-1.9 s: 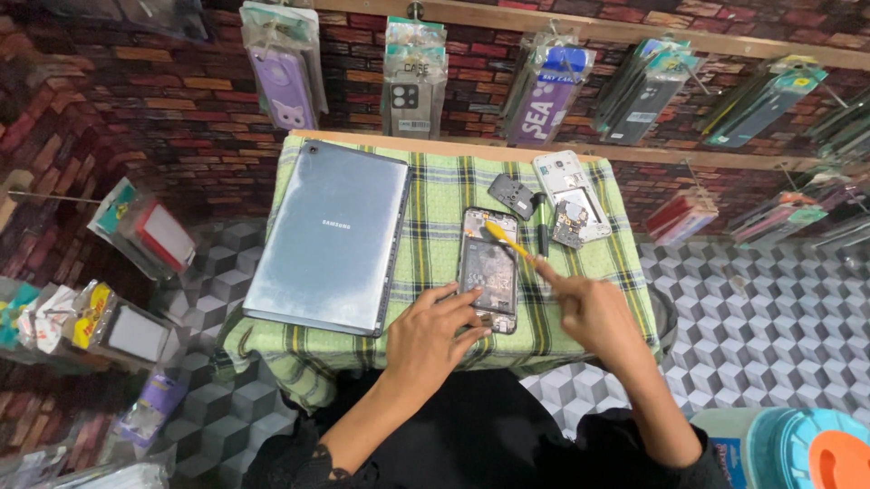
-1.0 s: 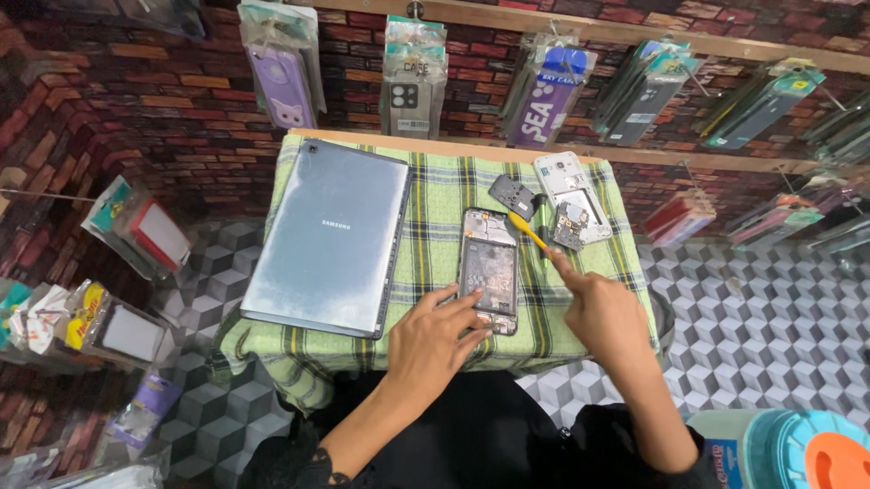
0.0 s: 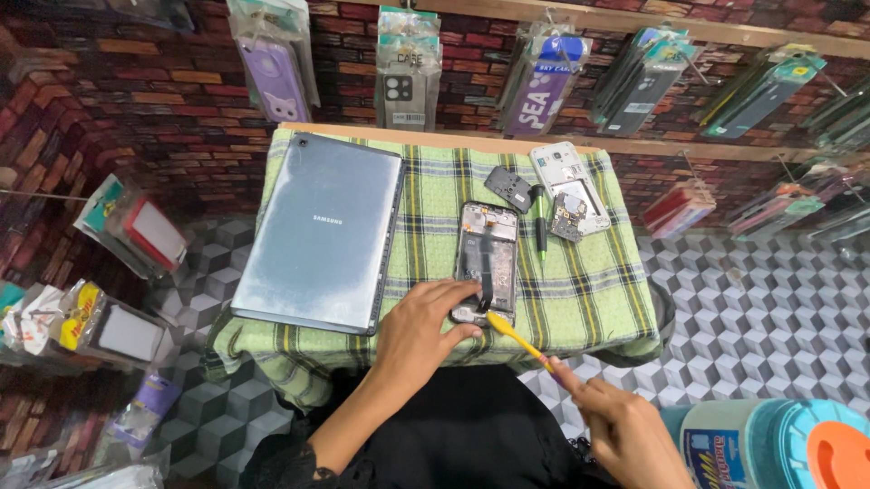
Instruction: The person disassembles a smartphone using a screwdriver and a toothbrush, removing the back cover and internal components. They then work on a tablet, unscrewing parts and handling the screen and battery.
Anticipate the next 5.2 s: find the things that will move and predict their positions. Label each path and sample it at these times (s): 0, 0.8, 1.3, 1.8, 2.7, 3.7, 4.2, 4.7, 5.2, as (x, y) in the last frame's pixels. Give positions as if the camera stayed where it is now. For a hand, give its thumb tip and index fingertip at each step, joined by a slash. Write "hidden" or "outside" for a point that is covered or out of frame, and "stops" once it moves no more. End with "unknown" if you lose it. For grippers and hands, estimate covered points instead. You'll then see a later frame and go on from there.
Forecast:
yellow and purple toothbrush: (542, 359) (572, 342) (618, 263) (608, 260) stops
phone motherboard: (567, 216) (567, 216) (567, 216) (567, 216) (571, 211) (499, 211) (489, 214) (485, 216) (481, 215)
left hand: (481, 333)/(475, 288) (485, 327)/(475, 266) (483, 327)/(481, 272) (482, 325)/(484, 284) (490, 326)/(487, 284) (495, 329)/(492, 284) (490, 329)/(488, 287) stops
right hand: (594, 413)/(554, 355) (628, 387)/(581, 333) (621, 301)/(629, 267) (597, 271)/(616, 253) (557, 229)/(586, 191) (518, 229)/(530, 209) (516, 232)/(507, 218) (516, 229)/(499, 212) (497, 234)/(481, 215)

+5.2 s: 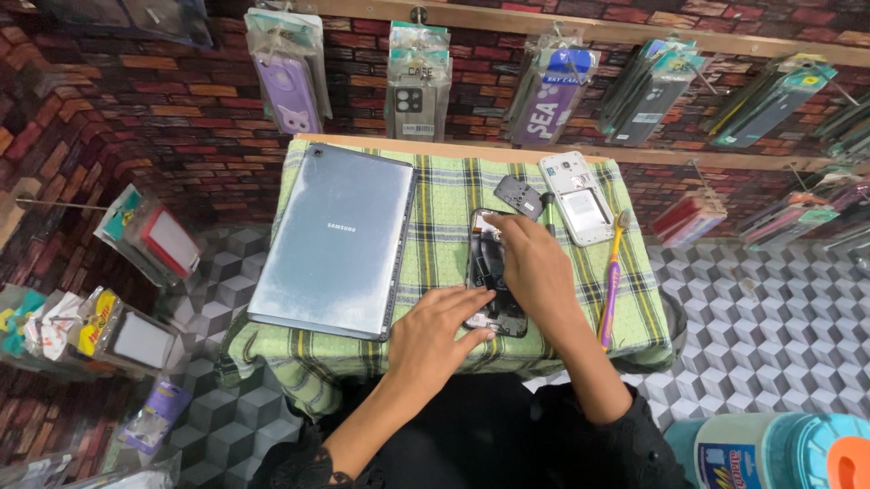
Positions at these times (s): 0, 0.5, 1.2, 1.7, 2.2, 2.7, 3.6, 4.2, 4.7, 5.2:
right hand: (506, 243)/(489, 224) (500, 247)/(490, 237) (519, 258)/(490, 235) (511, 260)/(481, 236) (511, 265)/(484, 239) (519, 264)/(493, 240) (513, 264)/(488, 239) (511, 277)/(486, 238) (517, 272)/(488, 233) (515, 269)/(483, 237)

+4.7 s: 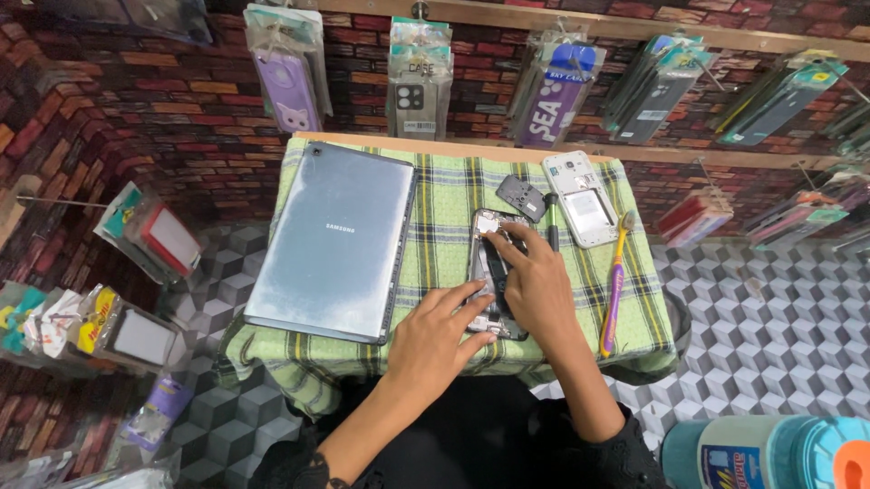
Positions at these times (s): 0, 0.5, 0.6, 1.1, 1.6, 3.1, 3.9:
right hand: (520, 271)/(491, 232) (518, 268)/(485, 235) (517, 268)/(486, 236) (510, 270)/(487, 235) (507, 261)/(484, 237) (520, 208)/(529, 184) (534, 198)/(536, 159)

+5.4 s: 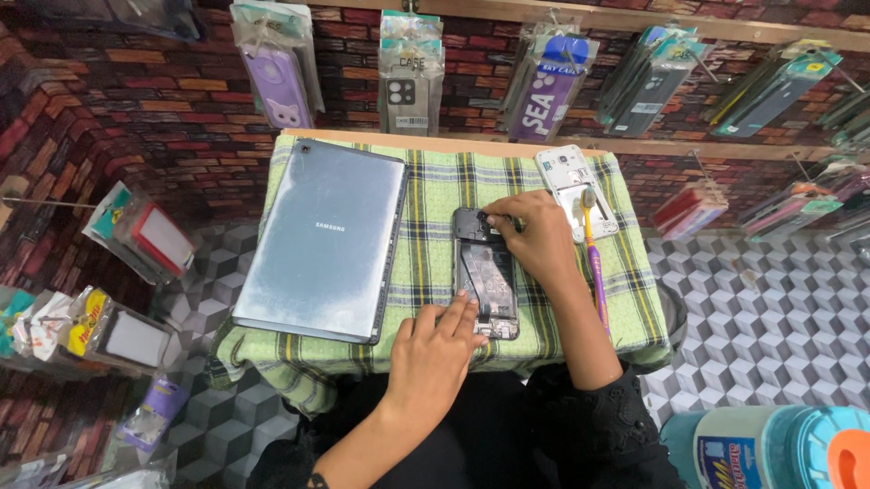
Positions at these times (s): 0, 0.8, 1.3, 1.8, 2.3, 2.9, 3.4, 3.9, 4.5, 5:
black and green screwdriver: hidden (552, 217) (524, 162) (512, 183) (513, 190) (504, 198) (497, 201) stops
left hand: (485, 339)/(471, 302) (491, 332)/(477, 295) (484, 328)/(470, 296) (471, 329)/(459, 305) (461, 240)/(457, 215) (465, 244)/(461, 217) (463, 245)/(460, 218) (456, 228)/(460, 219) stops
right hand: (491, 220)/(488, 209) (543, 250)/(563, 232) (510, 195)/(562, 118) (500, 205)/(549, 144) (501, 209)/(544, 150) (497, 212)/(530, 160) (499, 210)/(514, 172) (494, 201)/(524, 171) (500, 211)/(518, 178) (494, 209)/(518, 178)

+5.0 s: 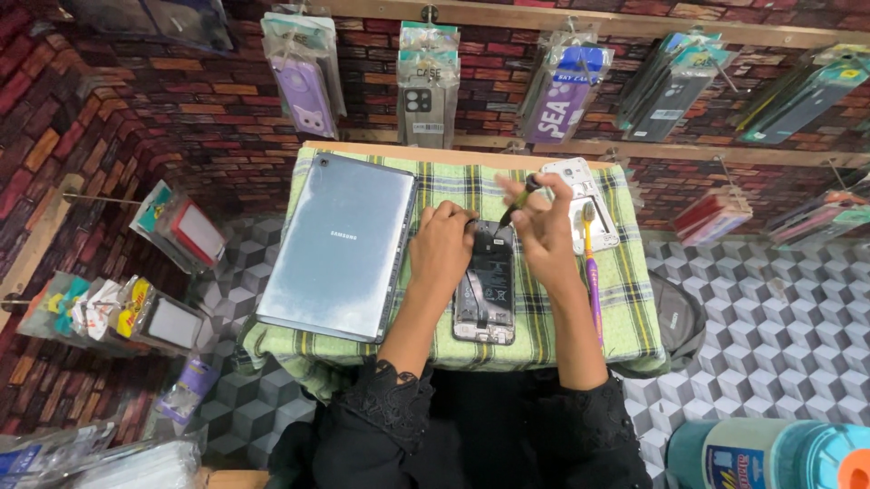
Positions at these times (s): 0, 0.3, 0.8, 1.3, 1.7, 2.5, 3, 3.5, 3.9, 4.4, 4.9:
black and green screwdriver: (515, 205) (523, 202) (516, 203) (528, 202) (543, 195) (532, 199) (522, 200) (518, 203) (520, 206) stops
left hand: (473, 229)/(475, 218) (472, 229)/(474, 218) (465, 226)/(473, 217) (469, 224)/(470, 213) (496, 270)/(476, 218) (492, 258)/(476, 221) (481, 231)/(476, 224) (485, 238)/(481, 221) stops
right hand: (511, 210)/(535, 180) (513, 209)/(543, 176) (511, 210)/(540, 176) (505, 209)/(550, 176) (523, 202)/(573, 172) (516, 206)/(561, 174) (510, 209)/(550, 169) (506, 212)/(541, 171) (509, 213)/(543, 179) (516, 213)/(546, 178) (529, 214)/(547, 181)

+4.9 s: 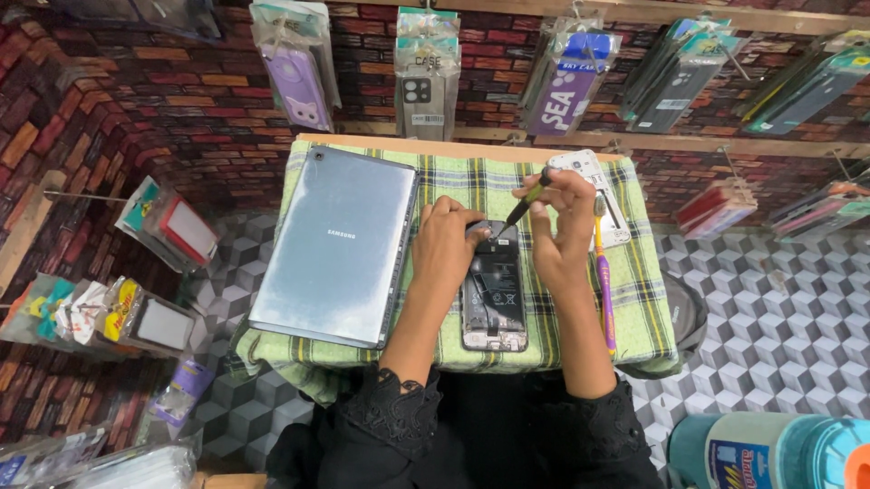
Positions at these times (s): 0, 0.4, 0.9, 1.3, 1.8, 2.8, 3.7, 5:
black and green screwdriver: (523, 205) (523, 208) (519, 204) (526, 205) (540, 199) (521, 206) stops
left hand: (488, 234)/(482, 217) (489, 234)/(482, 217) (488, 234)/(482, 218) (491, 235)/(484, 217) (504, 272)/(483, 221) stops
right hand: (529, 208)/(548, 174) (526, 215)/(547, 181) (507, 215)/(538, 175) (513, 213)/(551, 174) (523, 209)/(568, 167) (523, 212)/(544, 175) (518, 213)/(542, 181) (520, 215)/(541, 184)

